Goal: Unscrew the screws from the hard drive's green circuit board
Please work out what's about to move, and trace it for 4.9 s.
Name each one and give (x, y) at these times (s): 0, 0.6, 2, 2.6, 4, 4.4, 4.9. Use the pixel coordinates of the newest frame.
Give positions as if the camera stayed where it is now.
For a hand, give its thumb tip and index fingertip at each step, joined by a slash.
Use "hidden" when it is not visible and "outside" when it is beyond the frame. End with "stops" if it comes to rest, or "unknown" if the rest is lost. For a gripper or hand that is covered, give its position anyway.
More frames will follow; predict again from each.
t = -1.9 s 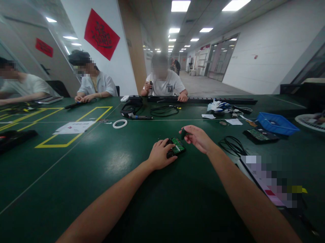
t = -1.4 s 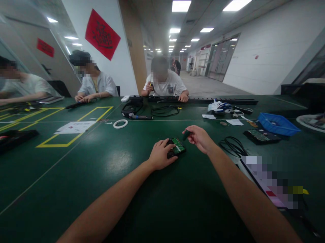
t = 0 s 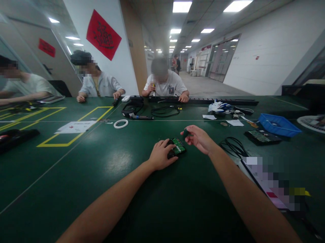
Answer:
right hand: (187, 129)/(186, 129) (187, 129)/(183, 131) (190, 127)/(185, 128) (182, 133)/(184, 125) (185, 134)/(189, 122) (182, 134)/(187, 128) (183, 134)/(186, 130)

